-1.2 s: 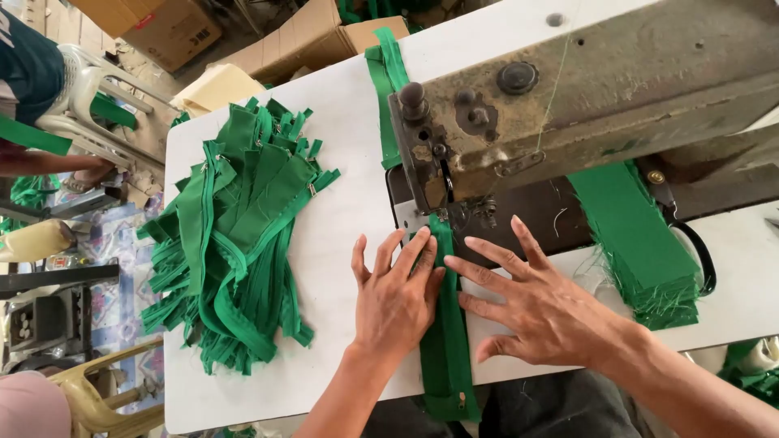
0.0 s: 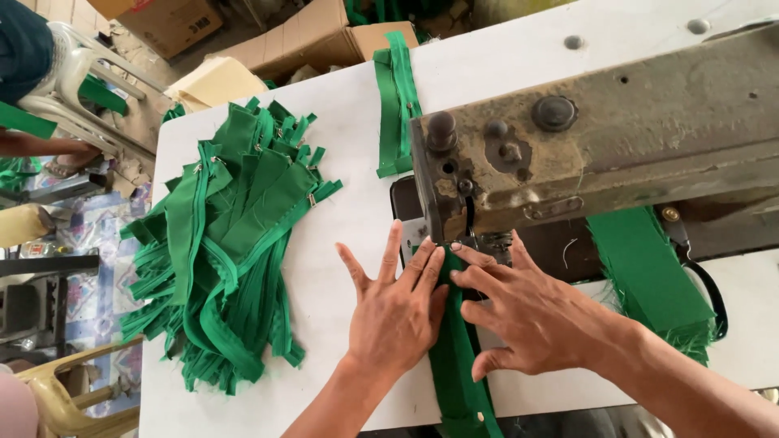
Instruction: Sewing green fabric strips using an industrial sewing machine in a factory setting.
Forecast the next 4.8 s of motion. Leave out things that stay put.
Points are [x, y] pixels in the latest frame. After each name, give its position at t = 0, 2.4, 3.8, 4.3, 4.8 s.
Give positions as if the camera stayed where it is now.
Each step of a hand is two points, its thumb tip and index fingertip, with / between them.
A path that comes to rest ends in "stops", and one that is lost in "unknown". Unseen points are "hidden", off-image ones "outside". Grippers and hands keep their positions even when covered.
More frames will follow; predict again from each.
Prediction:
green fabric strip with zipper: [455, 347] [452, 329] [452, 322] [447, 318] [446, 315]
left hand: [445, 283]/[440, 248] [438, 272]/[434, 235] [461, 402]/[466, 400] [456, 397]/[460, 399] [460, 397]/[459, 400]
right hand: [468, 374]/[480, 316] [598, 353]/[595, 358] [495, 397]/[494, 387] [487, 403]/[497, 403] [488, 408]/[504, 411]

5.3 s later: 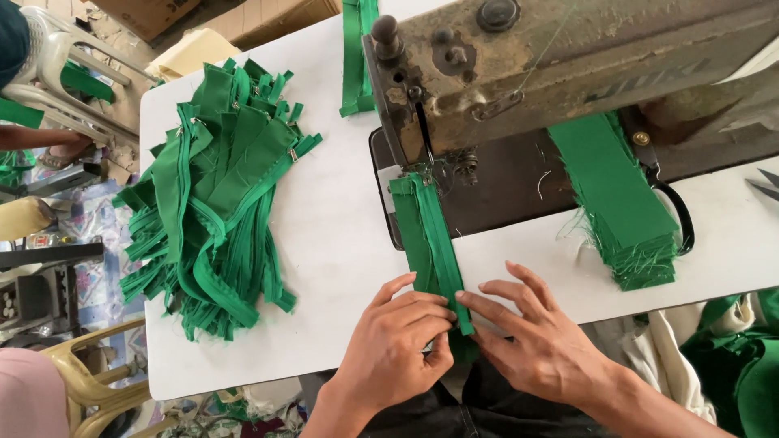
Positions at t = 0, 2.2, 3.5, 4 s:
green fabric strip with zipper: [431, 258] [434, 255] [425, 264] [426, 280]
left hand: [444, 330]/[449, 332] [439, 309]/[452, 330] [457, 330]/[448, 325] [451, 325]/[442, 343]
right hand: [474, 338]/[481, 330] [484, 310]/[466, 314] [454, 319]/[445, 313] [493, 318]/[488, 304]

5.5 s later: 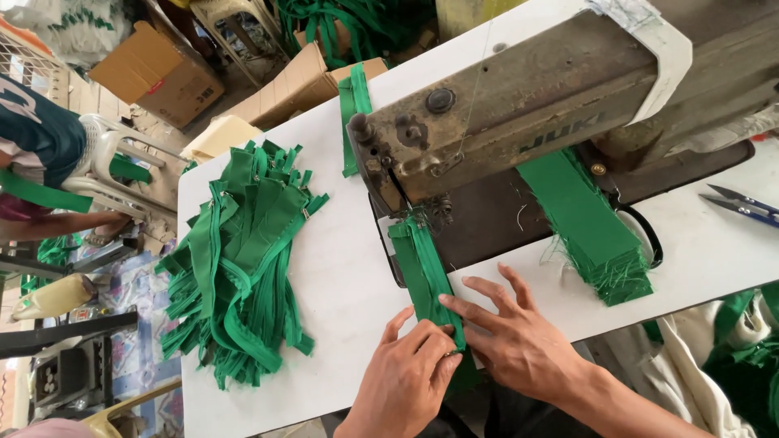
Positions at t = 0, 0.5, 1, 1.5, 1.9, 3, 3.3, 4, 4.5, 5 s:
green fabric strip with zipper: [428, 290] [429, 286] [436, 306] [435, 306] [433, 305] [413, 252] [419, 252] [418, 249] [408, 230] [397, 221]
left hand: [455, 353]/[448, 358] [457, 347]/[451, 349] [432, 281]/[427, 256] [431, 282]/[425, 255] [437, 287]/[424, 257] [416, 245]/[408, 228] [422, 272]/[425, 251] [420, 282]/[429, 264] [411, 255]/[420, 242] [425, 274]/[428, 256]
right hand: [473, 343]/[475, 340] [461, 343]/[461, 328] [471, 343]/[473, 340] [469, 344]/[473, 339] [467, 341]/[460, 329] [445, 285]/[447, 275] [446, 294]/[448, 288] [461, 294]/[454, 298] [445, 272]/[439, 265] [436, 268]/[442, 263]

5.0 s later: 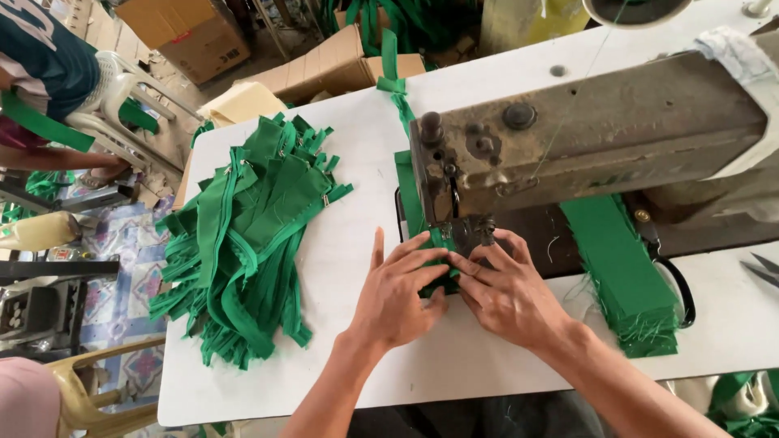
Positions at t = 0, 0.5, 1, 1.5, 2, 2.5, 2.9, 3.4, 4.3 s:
left hand: [442, 289]/[449, 271] [448, 280]/[448, 273] [446, 281]/[448, 275] [443, 282]/[448, 272] [443, 280]/[449, 274] [443, 279]/[449, 274] [450, 282]/[449, 271] [449, 285]/[457, 285] [453, 292]/[451, 275]
right hand: [455, 285]/[462, 281] [458, 291]/[461, 288] [472, 279]/[475, 277] [460, 283]/[464, 291] [458, 284]/[459, 277] [469, 268]/[475, 288] [469, 263]/[476, 279] [466, 269]/[474, 275] [463, 293]/[470, 286]

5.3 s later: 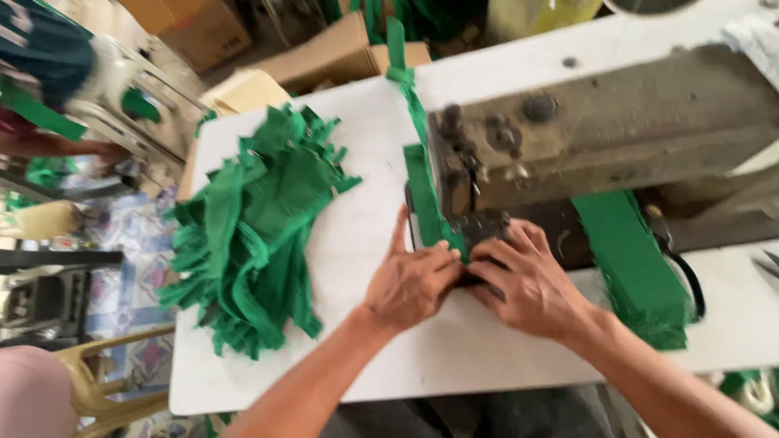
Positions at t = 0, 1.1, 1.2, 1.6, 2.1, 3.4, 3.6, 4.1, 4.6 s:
left hand: [458, 269]/[456, 267] [458, 271]/[454, 268] [450, 265]/[454, 264] [450, 265]/[446, 277] [451, 264]/[456, 271] [457, 268]/[459, 268] [454, 270]/[456, 270] [433, 295]/[426, 287] [438, 272]/[438, 268]
right hand: [467, 290]/[472, 272] [484, 263]/[471, 263] [485, 262]/[470, 263] [470, 268]/[471, 263] [471, 267]/[470, 266] [494, 261]/[467, 264] [485, 266]/[467, 268] [498, 283]/[470, 273] [475, 270]/[476, 281]

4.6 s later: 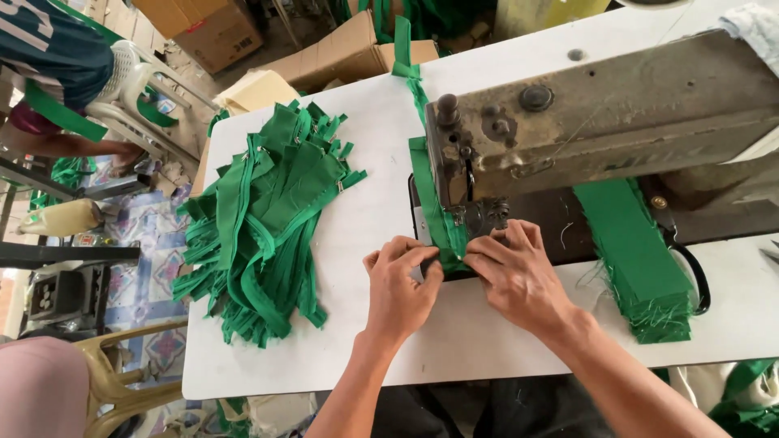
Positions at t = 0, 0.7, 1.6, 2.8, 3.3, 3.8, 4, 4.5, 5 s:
left hand: [438, 262]/[438, 259] [450, 261]/[434, 266] [442, 264]/[429, 269] [439, 271]/[423, 272] [433, 268]/[432, 258] [430, 269]/[427, 267] [429, 268]/[425, 267] [429, 265]/[424, 267] [437, 262]/[413, 261]
right hand: [474, 261]/[475, 271] [485, 265]/[470, 262] [483, 261]/[468, 258] [481, 263]/[465, 256] [486, 273]/[466, 260] [474, 266]/[473, 272] [471, 261]/[469, 271] [464, 266]/[467, 272] [476, 268]/[462, 261]

